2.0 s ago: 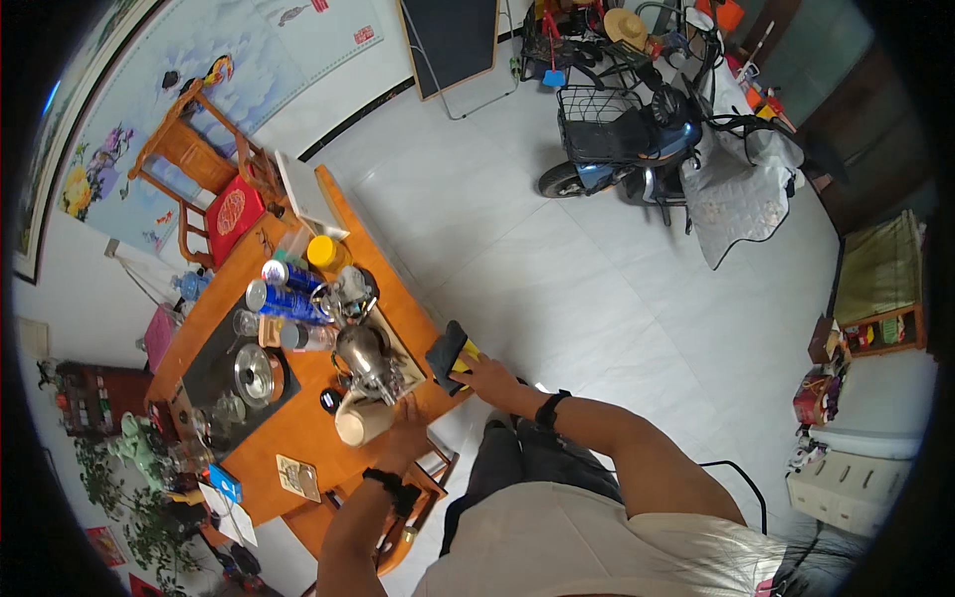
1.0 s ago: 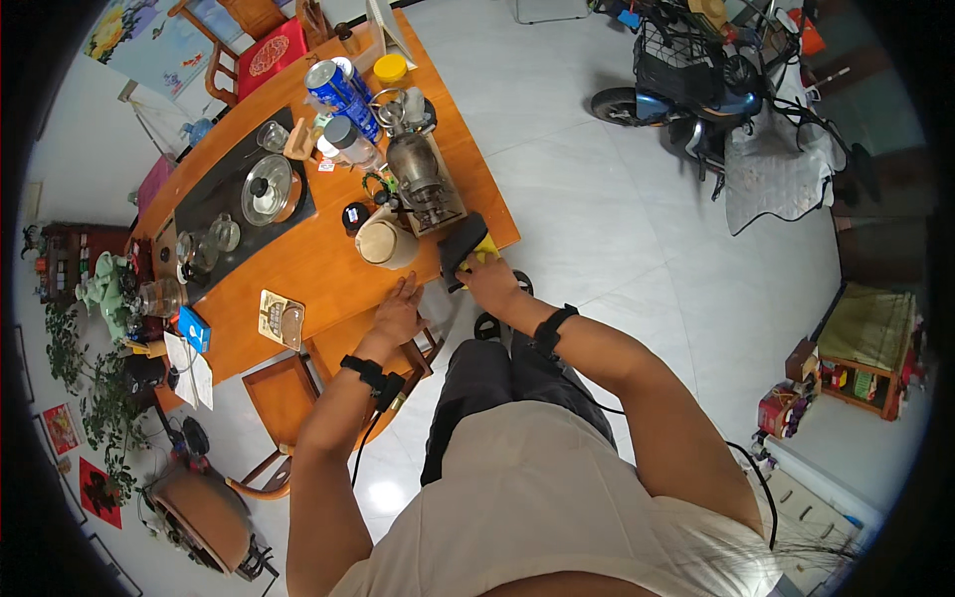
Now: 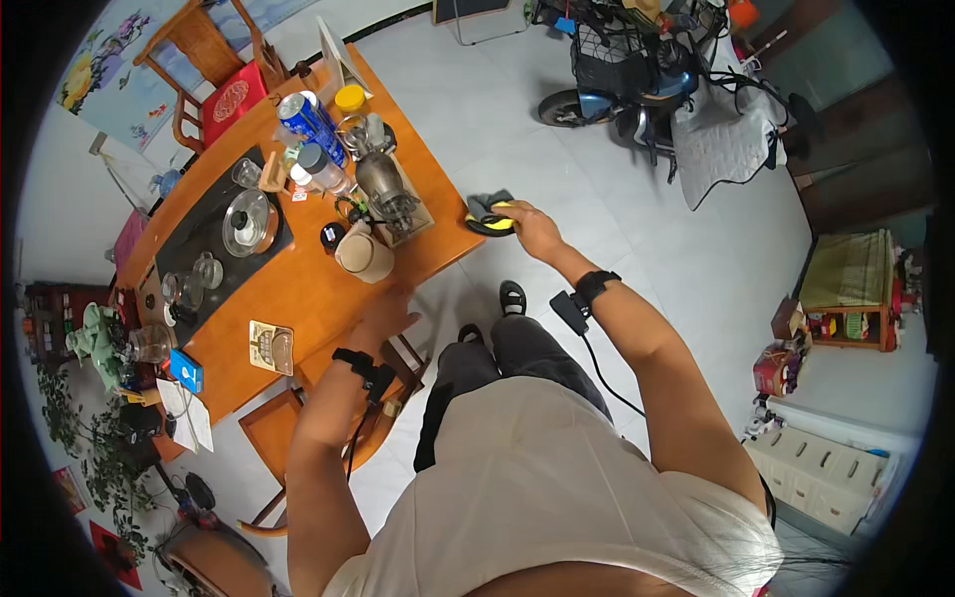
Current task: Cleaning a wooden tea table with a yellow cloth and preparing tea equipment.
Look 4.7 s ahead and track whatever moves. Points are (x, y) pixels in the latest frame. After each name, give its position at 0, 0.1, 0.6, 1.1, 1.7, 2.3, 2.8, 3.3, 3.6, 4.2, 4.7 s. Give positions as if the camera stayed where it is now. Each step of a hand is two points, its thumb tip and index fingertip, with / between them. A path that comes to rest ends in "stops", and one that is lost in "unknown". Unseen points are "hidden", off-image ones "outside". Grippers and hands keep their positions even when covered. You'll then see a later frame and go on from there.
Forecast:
yellow and grey cloth: (489, 213) (467, 202) (422, 182) (421, 193) (421, 173) (425, 81) (388, 67) (344, 81) (333, 74) (348, 66) (408, 118)
white spiral-bound desk calendar: (342, 61) (342, 61) (342, 61) (342, 61) (342, 61) (342, 61) (335, 26) outside (274, 13) (325, 34) (334, 50)
left hand: (415, 321)/(408, 291) (419, 311)/(414, 279) (422, 325)/(406, 283) (459, 250)/(445, 234) (472, 234)/(430, 216) (341, 71)/(317, 71) (325, 42)/(311, 48) (269, 6)/(269, 21) (274, 17)/(278, 30) (325, 39)/(327, 52) (330, 60)/(328, 67)
right hand: (515, 227)/(493, 215) (494, 222)/(470, 204) (438, 199)/(427, 173) (439, 207)/(425, 182) (442, 176)/(416, 170) (440, 78)/(419, 72) (416, 66)/(390, 64) (363, 79)/(353, 87) (350, 76)/(338, 83) (363, 77)/(344, 66) (425, 109)/(404, 120)

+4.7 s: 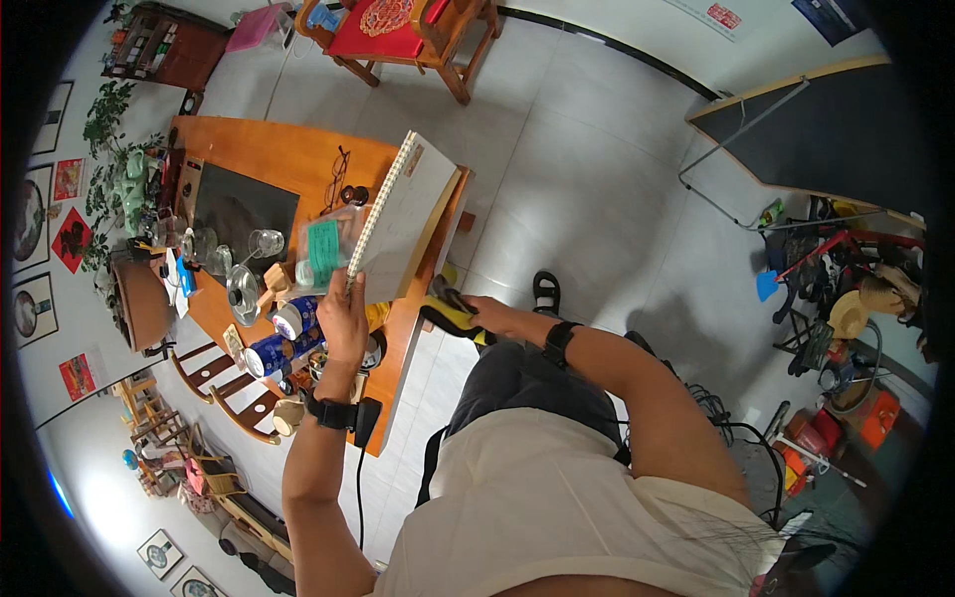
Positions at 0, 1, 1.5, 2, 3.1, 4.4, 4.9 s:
yellow and grey cloth: (452, 310) (492, 242) (522, 107) (495, 6) (419, 15) outside outside
left hand: (359, 274)/(354, 277) (387, 240)/(362, 209) (365, 125)/(349, 95) (320, 67)/(310, 48) (429, 40)/(407, 38) outside (336, 6)/(332, 8)
right hand: (469, 326)/(455, 299) (505, 254)/(495, 240) (539, 120)/(522, 102) (505, 9)/outside (445, 17)/(426, 22) outside outside

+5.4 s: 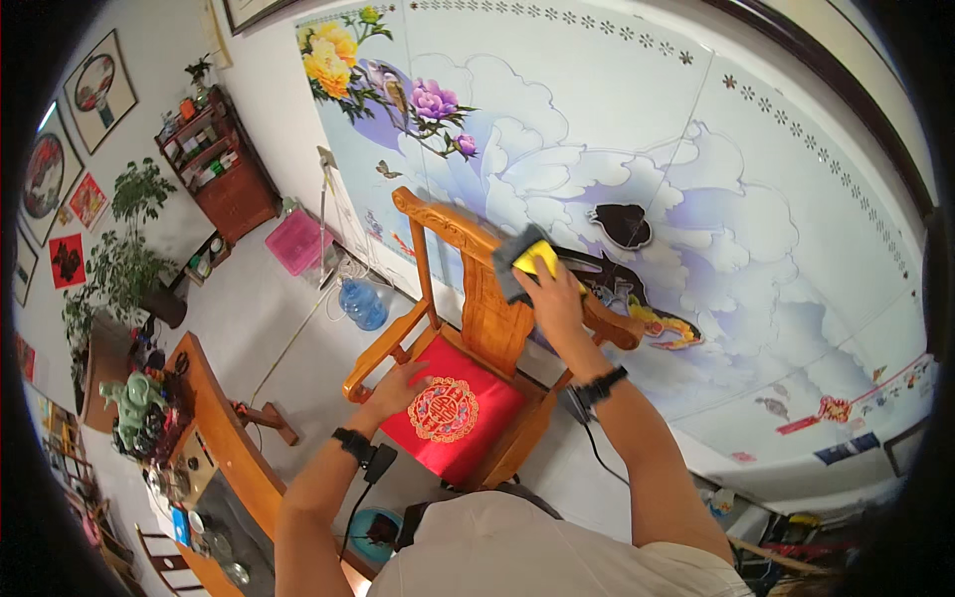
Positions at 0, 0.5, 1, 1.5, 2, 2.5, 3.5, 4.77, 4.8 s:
yellow and grey cloth: (525, 261) (492, 281) (424, 201) (509, 270) (446, 248) (514, 316) (457, 219) (436, 239) (424, 248)
left hand: (431, 382)/(425, 366) (497, 290)/(506, 289) (417, 221)/(414, 196) (505, 294)/(528, 271) (464, 257)/(438, 251) (520, 339)/(518, 321) (469, 250)/(480, 216) (434, 276)/(441, 247) (426, 282)/(432, 253)
right hand: (542, 289)/(519, 268) (514, 335)/(498, 295) (581, 283)/(585, 279) (588, 286)/(591, 286) (587, 284)/(590, 284) (586, 281)/(589, 282) (594, 287)/(600, 289) stops

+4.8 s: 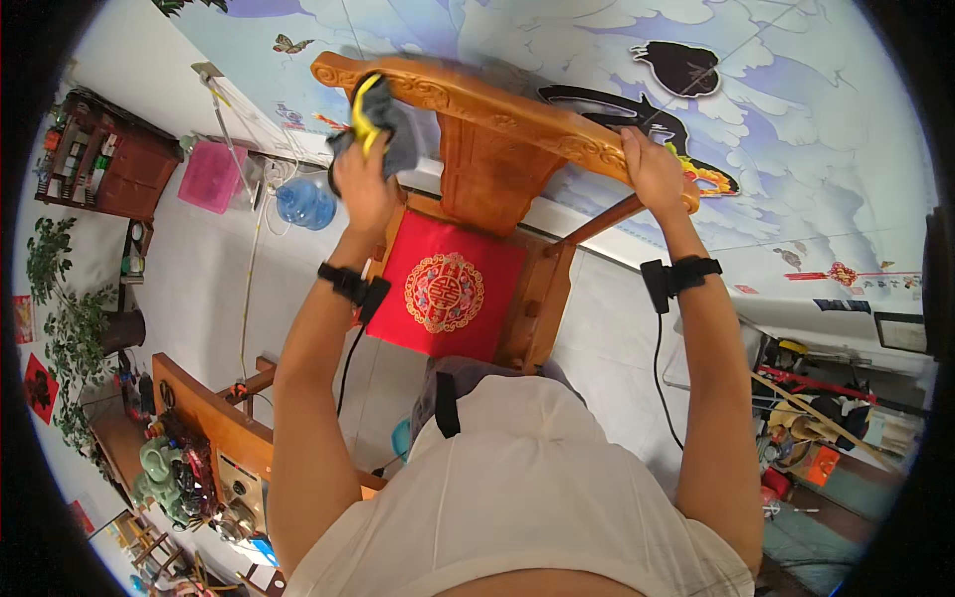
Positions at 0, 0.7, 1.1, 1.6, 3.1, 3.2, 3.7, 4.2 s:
yellow and grey cloth: (373, 128) (376, 206) (350, 275) (350, 256) (356, 232) (365, 227) (396, 286) (540, 255)
left hand: (389, 170)/(388, 130) (397, 222)/(392, 198) (368, 294)/(365, 269) (352, 277)/(350, 247) (363, 246)/(371, 226) (370, 241)/(380, 220) (392, 301)/(396, 283) (541, 277)/(544, 254)
right hand: (624, 136)/(622, 132) (651, 138)/(645, 138) (655, 138)/(650, 140) (653, 142)/(646, 144) (636, 145)/(631, 131) (642, 148)/(636, 134) (606, 149)/(610, 121) (653, 188)/(654, 151)

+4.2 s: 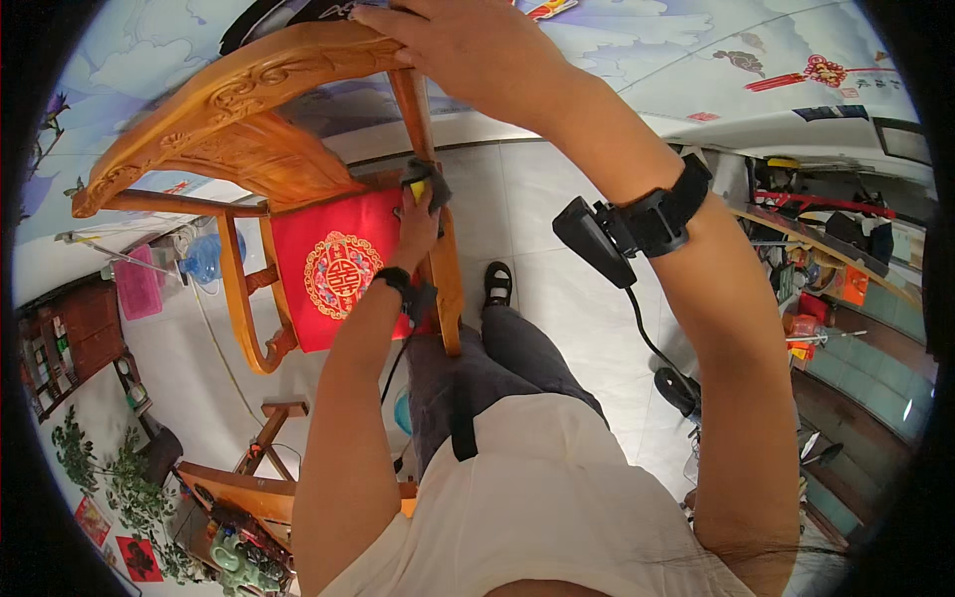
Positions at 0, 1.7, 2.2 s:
yellow and grey cloth: (424, 185) (439, 36) hidden
left hand: (436, 209)/(429, 181) (217, 132)/(198, 86) (224, 129)/(203, 80)
right hand: (417, 51)/(379, 1) (483, 50)/(430, 13) unknown

